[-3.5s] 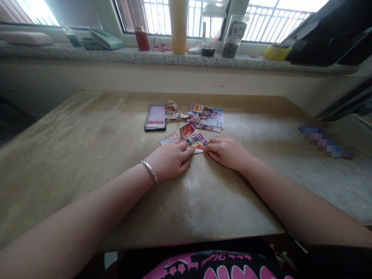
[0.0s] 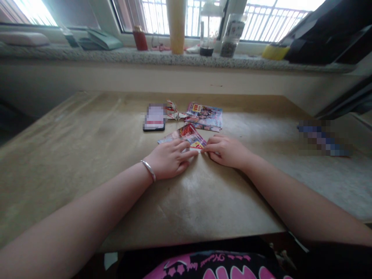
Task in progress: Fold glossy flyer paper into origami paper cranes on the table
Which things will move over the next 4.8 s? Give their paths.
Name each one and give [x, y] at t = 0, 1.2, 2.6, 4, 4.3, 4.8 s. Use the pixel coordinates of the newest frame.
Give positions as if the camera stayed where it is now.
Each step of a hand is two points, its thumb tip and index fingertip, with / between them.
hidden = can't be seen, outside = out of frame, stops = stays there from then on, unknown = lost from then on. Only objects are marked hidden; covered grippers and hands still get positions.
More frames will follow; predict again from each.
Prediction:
left hand: [190, 163]/[198, 153] [185, 157]/[192, 156] [175, 151]/[183, 155] [162, 150]/[174, 155] [160, 150]/[172, 156] [158, 151]/[169, 157]
right hand: [210, 152]/[202, 154] [210, 152]/[203, 155] [208, 154]/[205, 157] [209, 154]/[205, 157] [211, 154]/[207, 157] [218, 155]/[213, 158]

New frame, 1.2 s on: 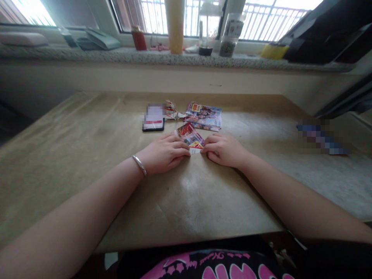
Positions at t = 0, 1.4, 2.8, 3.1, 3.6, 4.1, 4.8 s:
partly folded glossy flyer sheet: [189, 139] [189, 139] [189, 139] [188, 139] [188, 140] [191, 140] [197, 148]
left hand: [184, 157]/[191, 156] [174, 151]/[182, 154] [161, 150]/[173, 155] [159, 150]/[171, 156] [157, 151]/[169, 157] [174, 151]/[180, 146] [173, 160]/[184, 160]
right hand: [209, 152]/[202, 154] [208, 154]/[204, 156] [208, 154]/[204, 157] [210, 154]/[206, 157] [217, 155]/[212, 158] [220, 148]/[216, 151] [217, 143]/[207, 138]

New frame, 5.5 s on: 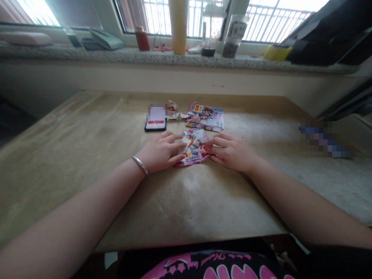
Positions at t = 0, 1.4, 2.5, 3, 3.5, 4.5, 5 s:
partly folded glossy flyer sheet: [195, 148] [205, 146] [210, 143] stops
left hand: [184, 156]/[186, 147] [184, 155]/[192, 149] [189, 164]/[200, 156] [189, 163]/[199, 155] [190, 163]/[195, 159] stops
right hand: [209, 156]/[205, 153] [210, 148]/[215, 151] [218, 138]/[221, 136] [201, 151]/[202, 152] stops

